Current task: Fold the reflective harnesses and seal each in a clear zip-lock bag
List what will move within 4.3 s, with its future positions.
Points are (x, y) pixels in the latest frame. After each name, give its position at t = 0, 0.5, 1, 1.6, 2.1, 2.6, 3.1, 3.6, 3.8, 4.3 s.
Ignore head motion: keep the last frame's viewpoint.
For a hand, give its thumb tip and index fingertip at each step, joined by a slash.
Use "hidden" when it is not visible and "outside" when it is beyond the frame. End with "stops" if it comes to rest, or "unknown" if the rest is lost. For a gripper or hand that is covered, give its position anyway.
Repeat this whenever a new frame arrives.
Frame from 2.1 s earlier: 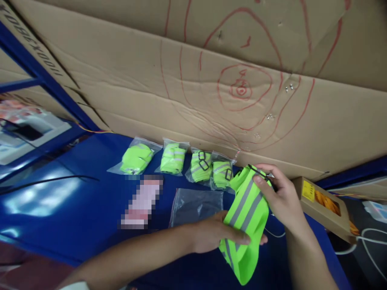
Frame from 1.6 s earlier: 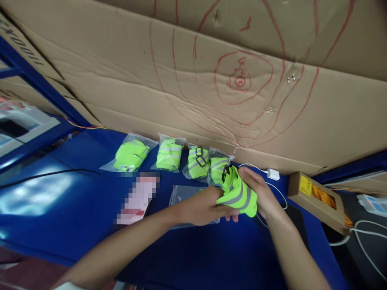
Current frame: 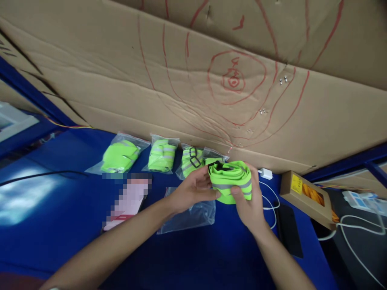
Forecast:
neon green reflective harness: (230, 181) (234, 205) (254, 233) (236, 260) (226, 246) (230, 223) (243, 213) (239, 210) (232, 223) (231, 230)
clear zip-lock bag: (187, 211) (187, 211) (209, 213) (215, 215) (206, 200) (213, 182) (192, 188) (195, 202) (193, 203) (197, 212)
left hand: (227, 197)/(229, 175) (200, 215)/(215, 181) (203, 231)/(208, 231) (220, 242)/(223, 239) (216, 230)/(228, 218) (214, 209)/(221, 200) (206, 228)/(222, 203) (218, 232)/(225, 190) (216, 235)/(226, 194) (216, 251)/(234, 206)
right hand: (229, 187)/(229, 169) (237, 215)/(227, 196) (249, 242)/(246, 223) (229, 270)/(221, 240) (218, 258)/(212, 224) (223, 220)/(225, 199) (243, 216)/(241, 196) (241, 207)/(236, 194) (229, 223)/(225, 210) (224, 242)/(220, 226)

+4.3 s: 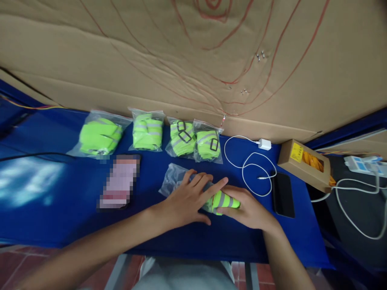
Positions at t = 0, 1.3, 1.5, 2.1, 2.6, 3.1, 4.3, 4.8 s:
neon green reflective harness: (223, 201) (210, 197) (209, 196) (207, 194) (200, 187) (191, 184) (200, 211) (199, 209)
clear zip-lock bag: (186, 187) (185, 181) (187, 180) (187, 180) (185, 183) (185, 183) (200, 207) (199, 205)
left hand: (210, 218)/(226, 179) (205, 194)/(213, 184) (210, 195)/(217, 182) (199, 195)/(210, 177) (207, 197)/(213, 180) (204, 195)/(215, 185) (202, 183)/(209, 174) (204, 188)/(209, 185)
right hand: (216, 211)/(212, 198) (218, 205)/(208, 196) (218, 199)/(208, 196) (219, 200)/(207, 191) (214, 198)/(204, 194) (212, 201)/(203, 199) (226, 193)/(228, 196) (228, 189)/(227, 186)

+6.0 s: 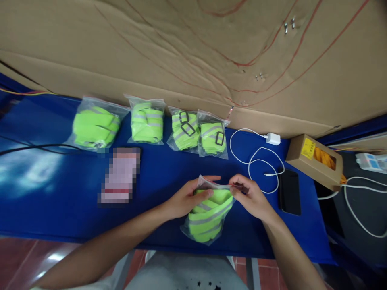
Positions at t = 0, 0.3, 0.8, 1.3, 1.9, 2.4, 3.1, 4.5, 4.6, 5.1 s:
neon green reflective harness: (208, 214) (203, 225) (198, 233) (195, 243) (192, 244) (196, 225) (198, 223) (164, 119) stops
clear zip-lock bag: (208, 210) (206, 221) (201, 229) (199, 239) (195, 241) (199, 221) (199, 218) (163, 116) stops
left hand: (216, 191)/(220, 179) (216, 200)/(224, 184) (216, 207)/(221, 182) (217, 218)/(224, 187) (216, 222)/(225, 188) (215, 187)/(214, 196) (213, 186)/(212, 189) (162, 110)/(146, 92) (163, 112)/(145, 95) (112, 118)/(78, 105)
right hand: (229, 188)/(230, 190) (229, 202)/(228, 207) (224, 207)/(224, 210) (219, 213)/(217, 212) (212, 209)/(215, 211) (220, 192)/(219, 191) (214, 195)/(215, 194) (228, 183)/(223, 185) stops

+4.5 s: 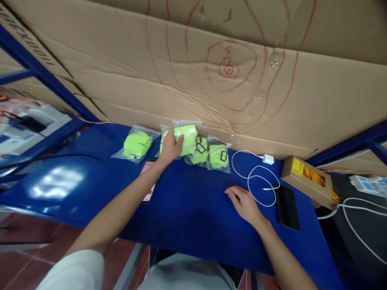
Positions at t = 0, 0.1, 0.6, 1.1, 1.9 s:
bagged neon green harness: (137, 144) (137, 144) (140, 143) (167, 129) (219, 179)
left hand: (184, 134)/(175, 123) (185, 136)/(174, 125) (151, 139)/(130, 131) (176, 136)/(157, 116) (216, 188)/(231, 180)
right hand: (230, 190)/(226, 193) (229, 190)/(225, 193) (228, 190)/(225, 193) (228, 189)/(225, 192) (238, 184)/(235, 189)

